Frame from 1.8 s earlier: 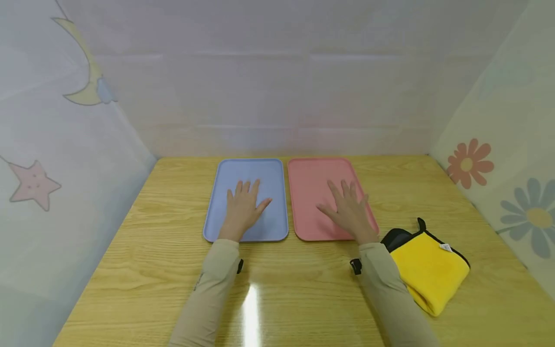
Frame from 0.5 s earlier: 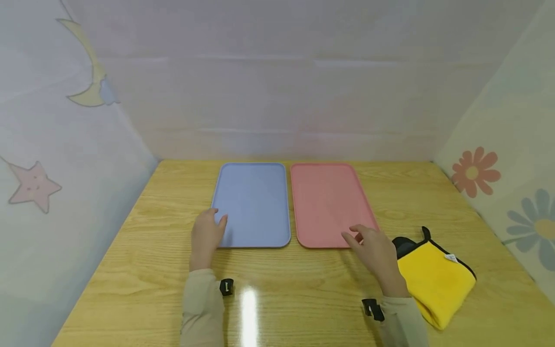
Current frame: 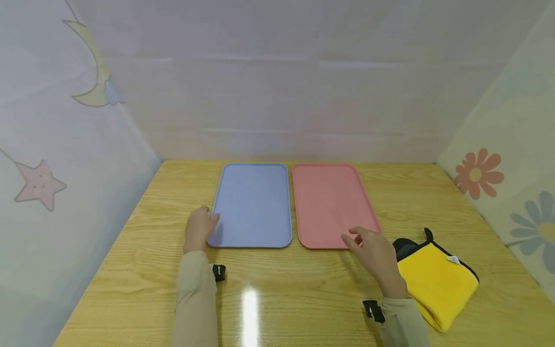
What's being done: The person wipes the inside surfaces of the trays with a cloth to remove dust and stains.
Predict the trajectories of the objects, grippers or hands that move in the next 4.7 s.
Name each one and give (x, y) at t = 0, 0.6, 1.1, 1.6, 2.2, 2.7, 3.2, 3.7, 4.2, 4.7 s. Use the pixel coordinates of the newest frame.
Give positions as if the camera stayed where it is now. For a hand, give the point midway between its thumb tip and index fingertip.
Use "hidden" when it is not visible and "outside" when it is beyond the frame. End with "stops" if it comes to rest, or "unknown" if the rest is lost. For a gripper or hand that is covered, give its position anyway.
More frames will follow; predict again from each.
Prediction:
blue plastic tray: (252, 204) (252, 204) (252, 204) (251, 204) (249, 206) (247, 208) (243, 212) (251, 209) (269, 203) (285, 204)
right hand: (351, 235) (349, 238) (347, 240) (347, 241) (348, 243) (349, 246) (351, 249) (351, 250) (354, 252) (358, 256)

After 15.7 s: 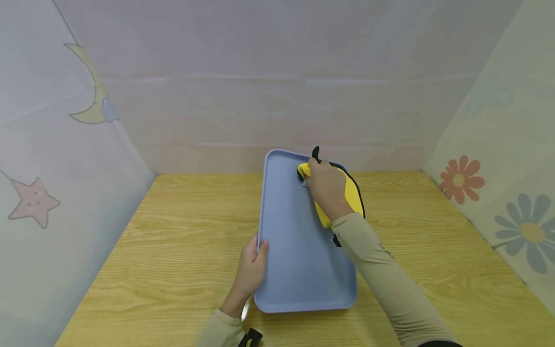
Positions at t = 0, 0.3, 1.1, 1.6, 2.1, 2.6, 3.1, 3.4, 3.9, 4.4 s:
blue plastic tray: (307, 230) (303, 227) (302, 227) (306, 229) (309, 231) (311, 231) (305, 228) (300, 226) stops
yellow cloth with black trim: (335, 195) (345, 194) (337, 197) (325, 196) (314, 196) (316, 195) (332, 197) (341, 197) (344, 203) (335, 203)
left hand: (273, 237) (270, 237) (272, 237) (276, 240) (279, 242) (278, 241) (272, 237) (267, 237) stops
right hand: (314, 173) (326, 173) (324, 174) (302, 174) (284, 178) (281, 181) (304, 181) (317, 182) (330, 184) (318, 187)

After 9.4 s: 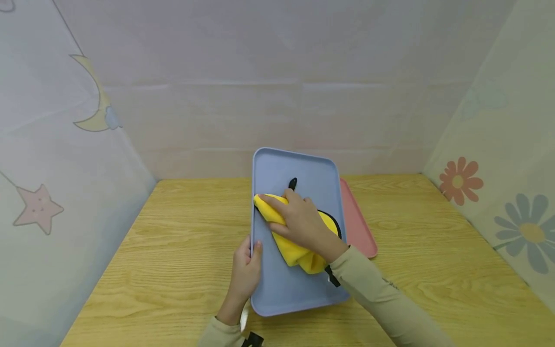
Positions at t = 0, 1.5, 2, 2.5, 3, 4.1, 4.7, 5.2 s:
blue plastic tray: (298, 229) (283, 221) (285, 222) (286, 223) (289, 223) (274, 218) (278, 221) (282, 223)
yellow cloth with black trim: (300, 233) (341, 231) (322, 231) (293, 238) (286, 244) (336, 239) (308, 242) (285, 250)
left hand: (270, 241) (254, 234) (258, 232) (257, 233) (257, 235) (249, 234) (253, 232) (254, 232)
right hand: (270, 210) (323, 203) (301, 200) (266, 211) (257, 221) (317, 211) (284, 215) (251, 231)

